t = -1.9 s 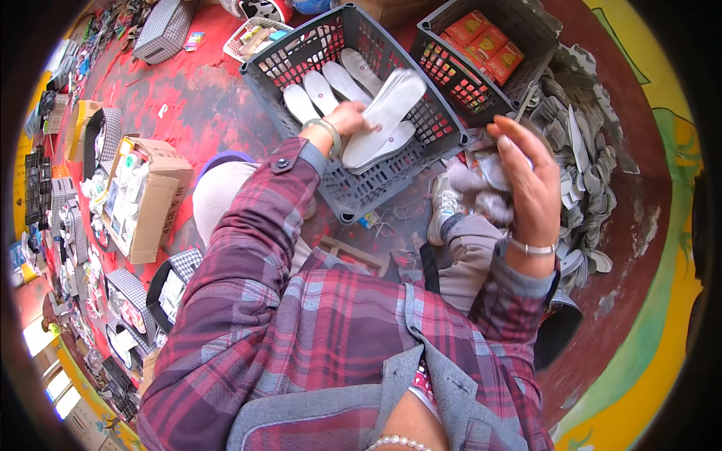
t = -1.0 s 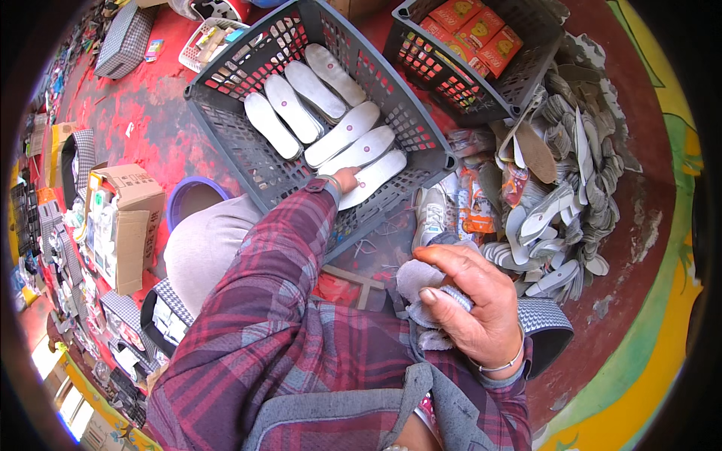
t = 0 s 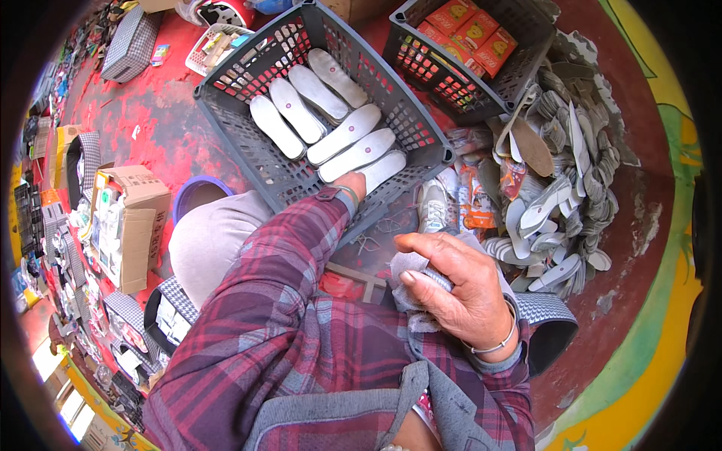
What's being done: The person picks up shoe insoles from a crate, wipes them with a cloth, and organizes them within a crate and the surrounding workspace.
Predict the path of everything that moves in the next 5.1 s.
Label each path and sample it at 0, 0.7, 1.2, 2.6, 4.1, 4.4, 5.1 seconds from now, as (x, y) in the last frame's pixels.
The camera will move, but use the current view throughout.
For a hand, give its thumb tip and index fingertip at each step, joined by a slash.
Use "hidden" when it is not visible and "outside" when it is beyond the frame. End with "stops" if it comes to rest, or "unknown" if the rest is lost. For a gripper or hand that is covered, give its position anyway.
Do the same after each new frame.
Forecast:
gray wiping cloth: (417, 288) (404, 283) (401, 277) (412, 282) hidden hidden (524, 234)
white insole stack with gray edges: (546, 206) (546, 206) (546, 206) (546, 206) (535, 197) (530, 191) (534, 201)
left hand: (363, 187)/(360, 184) (318, 173)/(321, 178) (320, 174)/(324, 178) (301, 154)/(306, 156) (341, 71)/(359, 75) (344, 78)/(362, 82) (355, 83)/(371, 88)
right hand: (407, 279)/(407, 241) (402, 277)/(399, 239) (397, 273)/(396, 238) (404, 266)/(404, 236) (520, 207)/(517, 213) (519, 207)/(518, 212) (535, 221)/(532, 226)

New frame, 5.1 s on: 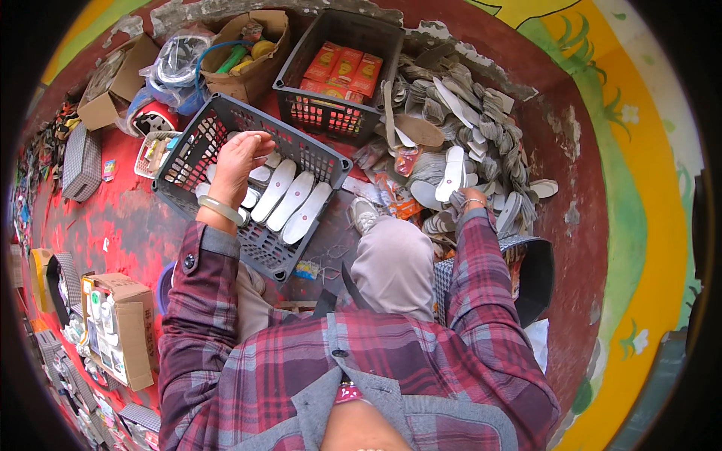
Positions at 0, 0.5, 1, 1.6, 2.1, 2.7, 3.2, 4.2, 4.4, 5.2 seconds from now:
gray wiping cloth: (457, 203) (458, 209) (396, 213) (305, 202) (324, 197) (318, 199) (343, 189) (337, 214) (338, 211) (344, 198)
white insole stack with gray edges: (452, 174) (490, 155) (342, 116) (246, 134) (275, 135) (284, 144) (312, 174) (265, 145) (270, 144) (276, 145)
left hand: (254, 135)/(266, 135) (266, 137)/(278, 140) (264, 132)/(305, 108) (229, 130)/(237, 118) (263, 136)/(268, 121) (287, 153)/(279, 133) (296, 202)/(296, 166) (213, 124)/(198, 103) (210, 124)/(206, 108) (203, 128)/(208, 119)
right hand: (459, 187)/(460, 194) (492, 185)/(483, 175) (380, 163)/(367, 146) (282, 168)/(285, 163) (302, 165)/(306, 160) (298, 179)/(292, 147) (336, 170)/(330, 150) (316, 170)/(306, 162) (324, 158)/(315, 156) (336, 147)/(326, 142)

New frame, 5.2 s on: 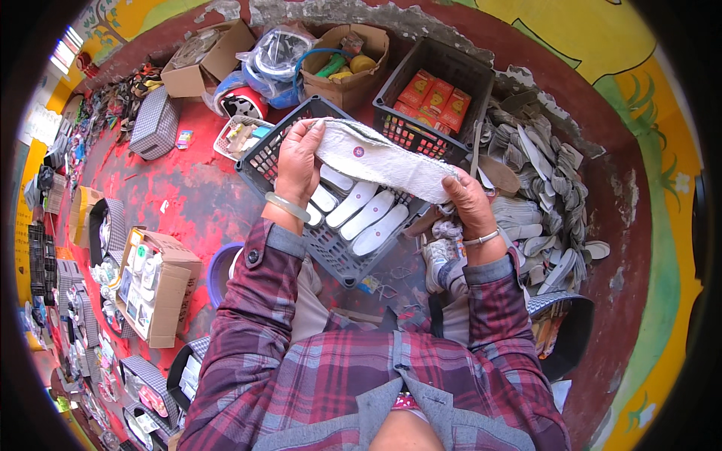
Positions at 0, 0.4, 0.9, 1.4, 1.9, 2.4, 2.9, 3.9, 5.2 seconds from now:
gray wiping cloth: (440, 223) (436, 223) (390, 223) (378, 234) (412, 229) (412, 239) (417, 226) (426, 205) (406, 176)
white insole stack with gray edges: (384, 160) (381, 159) (353, 142) (344, 150) (363, 155) (375, 161) (365, 155) (372, 141) (364, 141)
left hand: (318, 125)/(324, 119) (312, 124)/(316, 112) (343, 137)/(356, 127) (319, 133)/(347, 127) (334, 131)/(374, 133) (358, 136)/(383, 137) (356, 139)/(364, 133) (372, 143)/(370, 135) (346, 125)/(355, 120)
right hand: (445, 177)/(431, 169) (436, 185)/(432, 165) (396, 186)/(396, 165) (371, 209)/(381, 178) (403, 198)/(400, 187) (395, 218)/(396, 210) (392, 207)/(394, 206) (380, 207)/(381, 204) (390, 206)/(391, 192)

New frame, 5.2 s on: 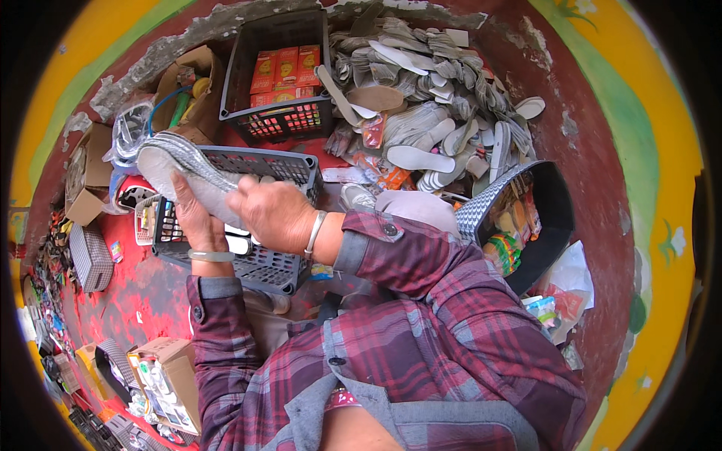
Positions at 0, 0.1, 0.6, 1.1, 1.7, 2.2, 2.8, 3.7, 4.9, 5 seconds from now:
gray wiping cloth: (240, 182) (236, 182) (265, 235) (264, 240) (290, 164) (243, 214) (233, 185) (325, 169) (316, 184) (308, 194)
white insole stack with gray edges: (194, 178) (196, 182) (196, 190) (193, 191) (206, 185) (257, 185) (249, 196) (198, 199) stops
orange and clear plastic packet: (372, 131) (372, 131) (372, 131) (372, 131) (372, 131) (372, 131) (372, 131) (366, 128) (293, 109) (272, 126)
left hand: (174, 177)/(187, 161) (165, 181)/(184, 159) (170, 181)/(191, 169) (173, 182)/(197, 171) (165, 185)/(199, 157) (231, 174)/(258, 173) (223, 180)/(244, 171) (165, 195)/(181, 177) (167, 186)/(200, 157) (162, 190)/(196, 158)
right hand: (248, 216)/(240, 204) (249, 190)/(240, 169) (240, 210)/(235, 203) (237, 230)/(234, 225) (285, 122)/(281, 129) (241, 205)/(235, 196) (241, 179)/(233, 170) (324, 136)/(322, 143) (307, 151)/(301, 148) (294, 164)/(288, 159)

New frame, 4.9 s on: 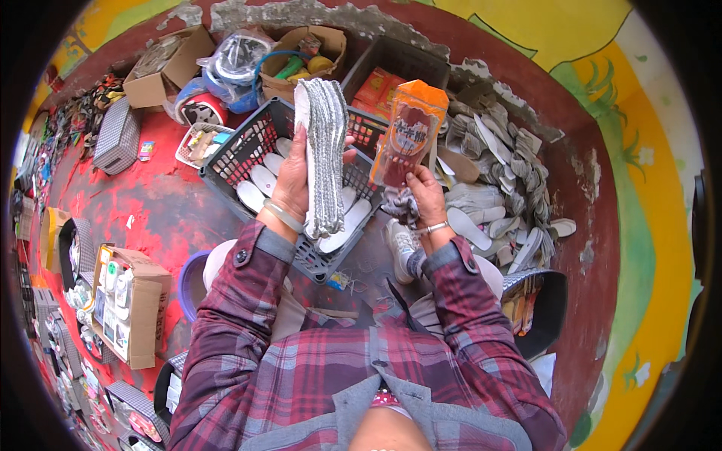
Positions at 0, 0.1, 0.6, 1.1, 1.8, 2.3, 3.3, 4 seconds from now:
gray wiping cloth: (398, 204) (395, 208) (379, 221) (415, 222) (350, 187) (395, 166) (358, 183) (360, 232)
white insole stack with gray edges: (323, 156) (319, 155) (310, 152) (310, 154) (338, 159) (362, 192) (342, 173) (293, 149)
orange and clear plastic packet: (408, 135) (391, 138) (360, 144) (421, 177) (407, 210) stops
left hand: (297, 124)/(336, 123) (290, 125)/(334, 121) (282, 125)/(324, 116) (284, 125)/(318, 127) (330, 148)/(342, 155) (362, 166)/(367, 173) (327, 146)/(348, 151) (260, 134)/(282, 128)
right hand: (407, 175)/(403, 169) (398, 179)/(393, 172) (369, 189)/(359, 178) (416, 198)/(412, 196) (342, 214)/(335, 205) (395, 145)/(403, 134) (361, 173)/(359, 164) (350, 216)/(345, 204)

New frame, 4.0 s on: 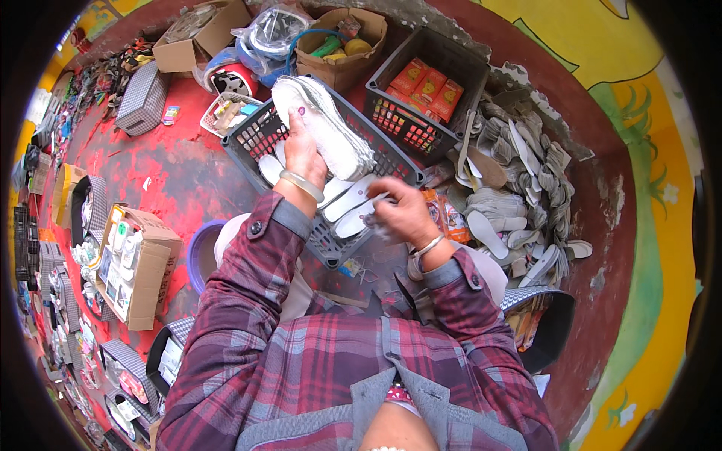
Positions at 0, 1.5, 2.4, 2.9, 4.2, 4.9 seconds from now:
gray wiping cloth: (381, 222) (420, 203) (433, 212) (448, 210) (375, 203) (352, 220)
white insole stack with gray edges: (323, 127) (398, 156) (402, 179) (393, 163) (320, 158) (325, 214)
left hand: (289, 109)/(314, 105) (401, 163)/(395, 128) (392, 200)/(390, 164) (340, 150)/(345, 128) (311, 130)/(308, 110) (273, 133)/(265, 122)
right hand: (374, 204)/(369, 191) (418, 166)/(414, 150) (420, 199)/(428, 143) (456, 171)/(447, 155) (346, 184)/(339, 161) (328, 213)/(330, 211)

